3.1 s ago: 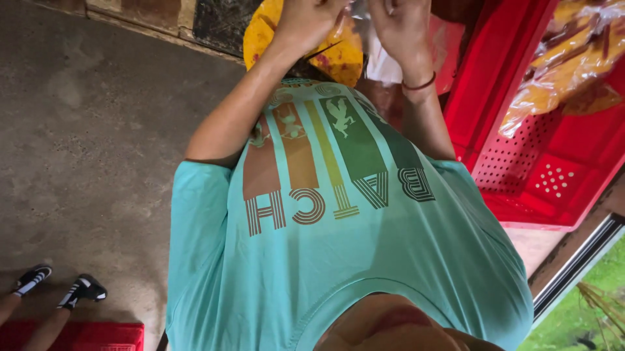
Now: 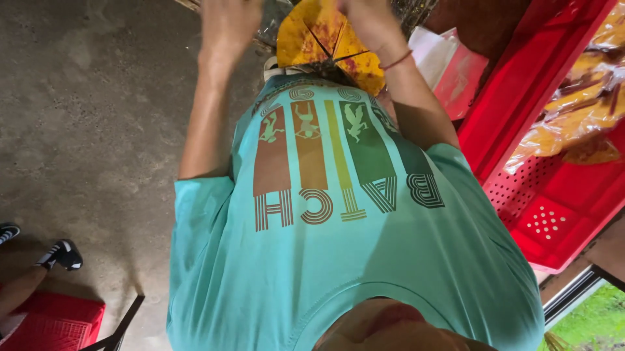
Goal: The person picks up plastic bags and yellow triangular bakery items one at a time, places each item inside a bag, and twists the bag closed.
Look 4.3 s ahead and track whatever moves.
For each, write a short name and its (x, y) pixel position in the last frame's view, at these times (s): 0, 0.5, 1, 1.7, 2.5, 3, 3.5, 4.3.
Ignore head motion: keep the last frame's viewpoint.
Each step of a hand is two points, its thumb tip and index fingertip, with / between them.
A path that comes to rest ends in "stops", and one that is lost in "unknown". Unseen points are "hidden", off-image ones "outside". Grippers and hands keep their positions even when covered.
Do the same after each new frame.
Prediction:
clear plastic bag: hidden (322, 8) outside outside (330, 22) (341, 38) (336, 21) (336, 31)
right hand: outside/(326, 2) outside (341, 17)/outside (345, 12)/outside outside (350, 10)/(343, 4) (344, 14)/(340, 7) (354, 24)/(364, 7)

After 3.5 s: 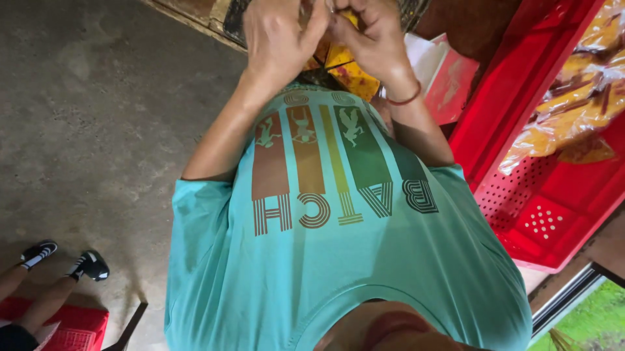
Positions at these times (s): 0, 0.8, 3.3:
left hand: (321, 6)/(317, 7) (335, 23)/(333, 23) outside
right hand: (332, 17)/(327, 11) (342, 27)/(350, 10) outside

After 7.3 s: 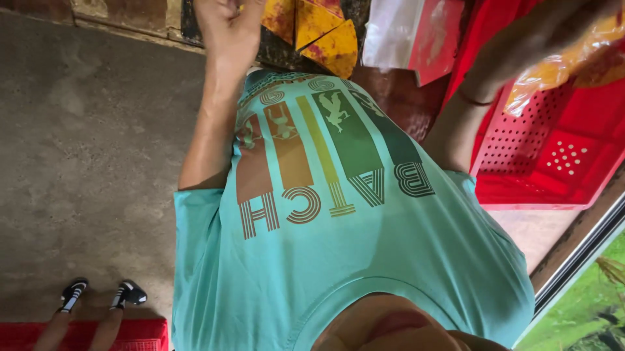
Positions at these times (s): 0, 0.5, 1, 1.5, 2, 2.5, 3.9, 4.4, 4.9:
clear plastic bag: hidden (391, 31) (375, 19) outside outside outside (315, 12) (301, 9) (287, 7)
left hand: outside/(246, 10) outside/(278, 2) outside outside outside outside outside unknown
right hand: (549, 2)/outside (402, 13)/outside outside outside outside outside outside outside outside

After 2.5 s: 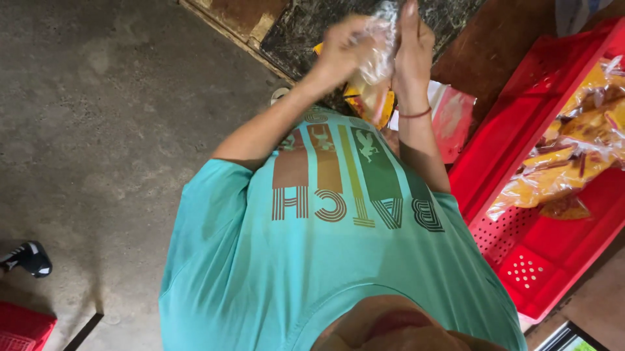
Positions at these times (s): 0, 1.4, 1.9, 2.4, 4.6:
clear plastic bag: (376, 59) (357, 89) (345, 83) (334, 77) (331, 79)
left hand: (380, 35)/(379, 18) (368, 36)/(367, 37) unknown
right hand: (405, 10)/(392, 29) (374, 46)/(383, 39) (366, 79)/(377, 52) (408, 44)/(416, 46) (368, 60)/(365, 55)

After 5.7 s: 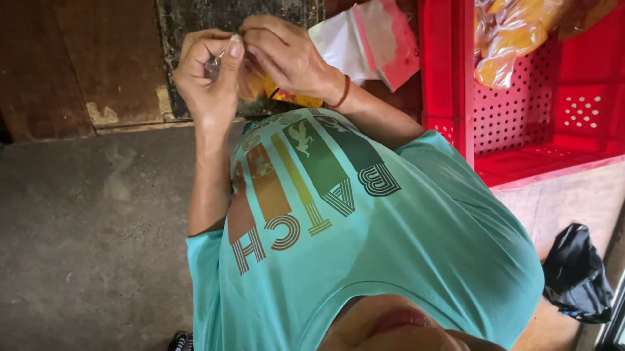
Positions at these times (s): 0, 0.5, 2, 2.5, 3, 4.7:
clear plastic bag: (244, 73) (243, 63) (253, 70) (255, 81) (232, 74) (243, 76)
yellow triangular pastry: (233, 62) (233, 62) (233, 62) (233, 62) (233, 62) (211, 40)
left hand: (235, 45)/(232, 48) (234, 45)/(232, 56) (212, 49)/(215, 50) (218, 56)/(213, 46) (194, 48)/(198, 57) (203, 24)/(202, 29)
right hand: (252, 47)/(248, 37) (260, 51)/(260, 46) (299, 10)/(313, 16) (256, 30)/(267, 36) unknown

